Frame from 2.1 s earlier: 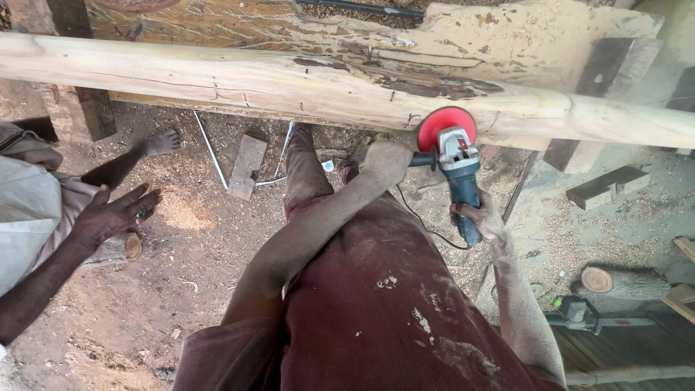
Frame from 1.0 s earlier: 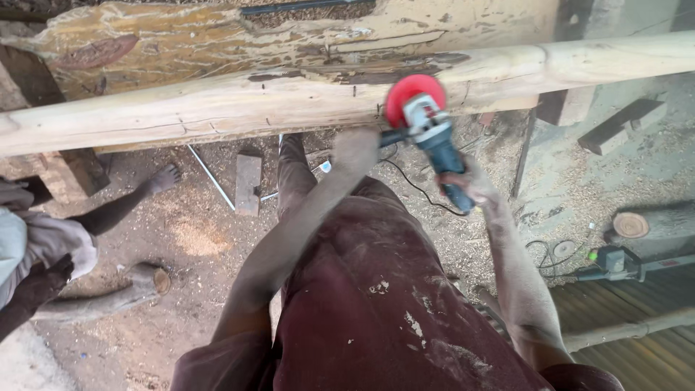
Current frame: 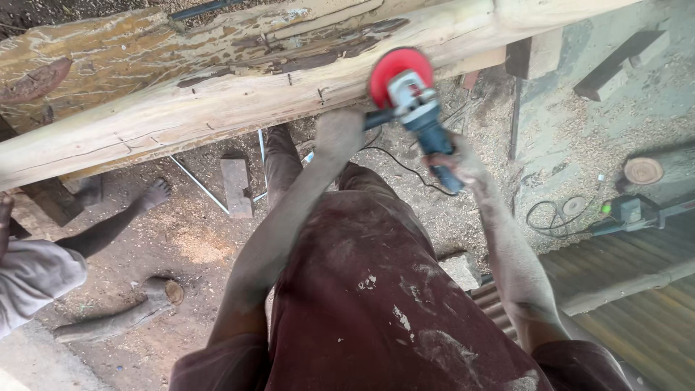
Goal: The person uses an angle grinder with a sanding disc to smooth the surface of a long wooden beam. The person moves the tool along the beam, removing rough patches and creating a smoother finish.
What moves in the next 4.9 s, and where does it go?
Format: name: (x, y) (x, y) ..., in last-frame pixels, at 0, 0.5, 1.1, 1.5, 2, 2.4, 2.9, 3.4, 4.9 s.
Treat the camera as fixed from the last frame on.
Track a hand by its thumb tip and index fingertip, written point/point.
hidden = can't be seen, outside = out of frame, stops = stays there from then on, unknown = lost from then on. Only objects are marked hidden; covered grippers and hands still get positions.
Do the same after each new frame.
angle grinder with red sanding disc: (418, 113) (319, 128) (377, 124) (233, 143) (478, 91) (279, 138) (254, 128) (361, 118) (520, 206)
long pale wooden beam: (223, 104) (223, 104) (223, 104) (223, 104) (223, 104) (223, 104) (223, 104) (223, 104) (276, 114)
left hand: (354, 127)/(351, 124) (275, 145)/(269, 152) (315, 144)/(314, 143) (206, 160)/(199, 176) (410, 104)/(411, 94) (231, 164)/(229, 168) (206, 157)/(203, 162) (300, 142)/(299, 140) (300, 80)/(290, 63)
right hand: (422, 163)/(423, 142) (347, 179)/(355, 149) (389, 171)/(387, 143) (271, 188)/(283, 159) (477, 138)/(475, 125) (305, 185)/(307, 155) (276, 178)/(287, 150) (373, 167)/(373, 145) (484, 237)/(477, 229)

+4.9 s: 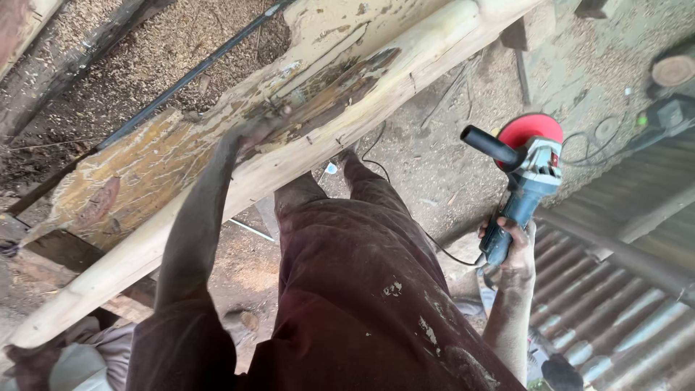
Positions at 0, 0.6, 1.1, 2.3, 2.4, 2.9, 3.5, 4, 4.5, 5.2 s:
angle grinder with red sanding disc: (532, 179) (492, 147) (469, 106) (266, 177) (263, 179) (304, 148) (349, 117) (276, 189) (303, 176) (321, 173)
long pale wooden beam: (277, 161) (261, 156) (259, 158) (208, 195) stops
left hand: (288, 123)/(275, 108) (297, 165)/(268, 124) (299, 158)/(269, 120) (239, 212)/(235, 215) (242, 211)/(236, 218) (265, 188)/(263, 186) (305, 155)/(300, 153) (257, 214)/(253, 218) (273, 198)/(274, 202) (285, 196)/(286, 201)
right hand: (502, 220)/(495, 211) (468, 191)/(464, 182) (460, 164)/(459, 152) (297, 219)/(297, 187) (299, 213)/(303, 185) (336, 193)/(338, 169) (374, 165)/(377, 146) (317, 224)/(314, 191) (334, 215)/(329, 180) (348, 213)/(340, 182)

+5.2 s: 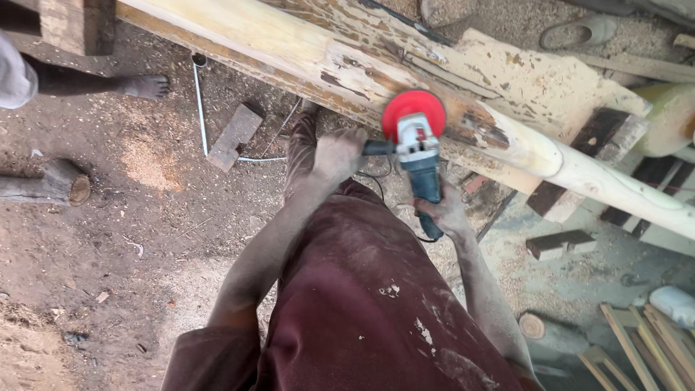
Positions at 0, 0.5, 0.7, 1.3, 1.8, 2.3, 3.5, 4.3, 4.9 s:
angle grinder with red sanding disc: (418, 156) (403, 145) (459, 166) (376, 137) (416, 142) (447, 162) (437, 142) (486, 165) (451, 124)
left hand: (360, 139)/(356, 143) (357, 132)/(349, 142) (396, 152)/(393, 152) (336, 130)/(324, 138) (361, 127)/(353, 133) (386, 146)/(382, 147) (373, 130)/(365, 130) (426, 140)/(424, 138) (378, 113)/(371, 111)
right hand: (411, 201)/(420, 176) (408, 193)/(418, 165) (446, 208)/(450, 188) (389, 185)/(404, 151) (416, 192)/(427, 162) (440, 205)/(443, 189) (436, 187)/(435, 175) (476, 201)/(476, 193) (464, 160)/(455, 161)

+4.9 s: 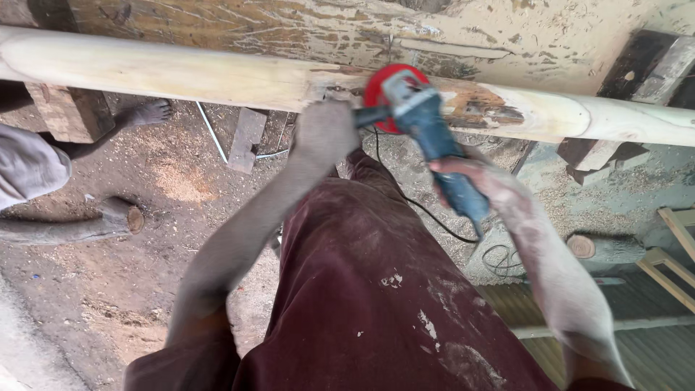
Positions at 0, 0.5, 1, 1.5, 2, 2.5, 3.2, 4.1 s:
angle grinder with red sanding disc: (421, 122) (367, 100) (490, 109) (385, 111) (368, 128) (489, 132) (457, 142) (574, 199)
left hand: (344, 124)/(337, 123) (291, 116)/(285, 113) (409, 118)/(406, 112) (317, 139)/(310, 135) (305, 138)/(303, 142) (408, 114)/(408, 111) (391, 126)/(390, 122) (231, 92)/(239, 71)
right hand: (437, 170)/(433, 161) (395, 134)/(395, 141) (505, 147)/(500, 156) (413, 160)/(414, 154) (391, 182)/(394, 155) (481, 185)/(478, 170) (451, 192)/(454, 170) (540, 235)/(540, 223)

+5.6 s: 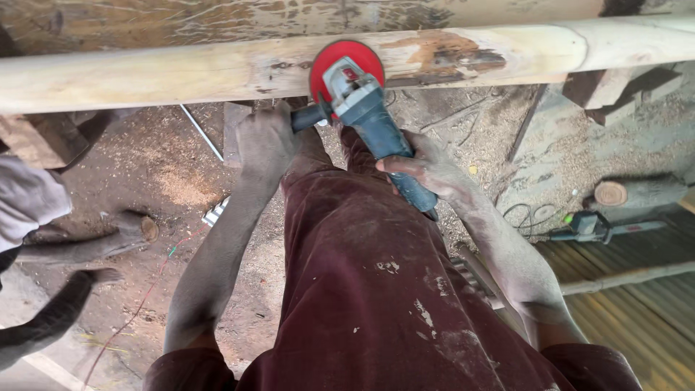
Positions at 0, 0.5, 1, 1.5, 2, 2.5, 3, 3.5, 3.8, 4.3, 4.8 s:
angle grinder with red sanding disc: (362, 111) (458, 116) (489, 97) (422, 85) (490, 94) (520, 90) (477, 109) (416, 114) (506, 112) (463, 112) (402, 115)
left hand: (291, 118)/(289, 120) (373, 110)/(373, 115) (401, 88)/(398, 87) (346, 78)/(345, 77) (398, 76)/(396, 81) (425, 75)/(423, 65) (402, 86)/(401, 89) (361, 97)/(358, 105) (431, 85)/(428, 86) (399, 84)/(394, 94) (354, 100)/(345, 116)
right hand: (386, 168)/(389, 148) (458, 173)/(459, 149) (492, 154)/(488, 136) (444, 142)/(444, 125) (496, 152)/(486, 137) (518, 150)/(506, 132) (469, 172)/(474, 140) (429, 176)/(437, 143) (487, 168)/(496, 135) (455, 164)/(464, 136) (416, 169)/(430, 139)

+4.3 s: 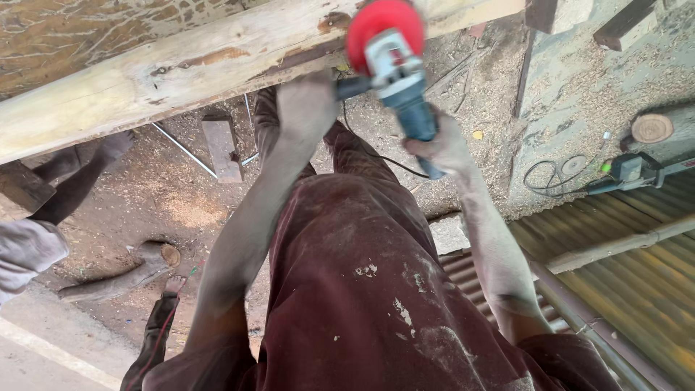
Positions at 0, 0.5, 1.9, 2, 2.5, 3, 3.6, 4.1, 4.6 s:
angle grinder with red sanding disc: (400, 87) (332, 108) (363, 93) (290, 114) (462, 45) (282, 106) (443, 78) (274, 111) (433, 75)
left hand: (326, 75)/(323, 86) (279, 106)/(276, 124) (294, 112)/(290, 112) (239, 138)/(230, 140) (373, 68)/(372, 58) (232, 130)/(222, 132) (357, 82)/(361, 78) (233, 135)/(227, 138) (354, 73)/(353, 74)
right hand: (405, 144)/(411, 112) (360, 161)/(370, 125) (373, 156)/(375, 134) (320, 171)/(327, 147) (467, 117)/(466, 98) (316, 165)/(317, 146) (434, 136)/(435, 118) (317, 161)/(324, 121) (425, 131)/(427, 109)

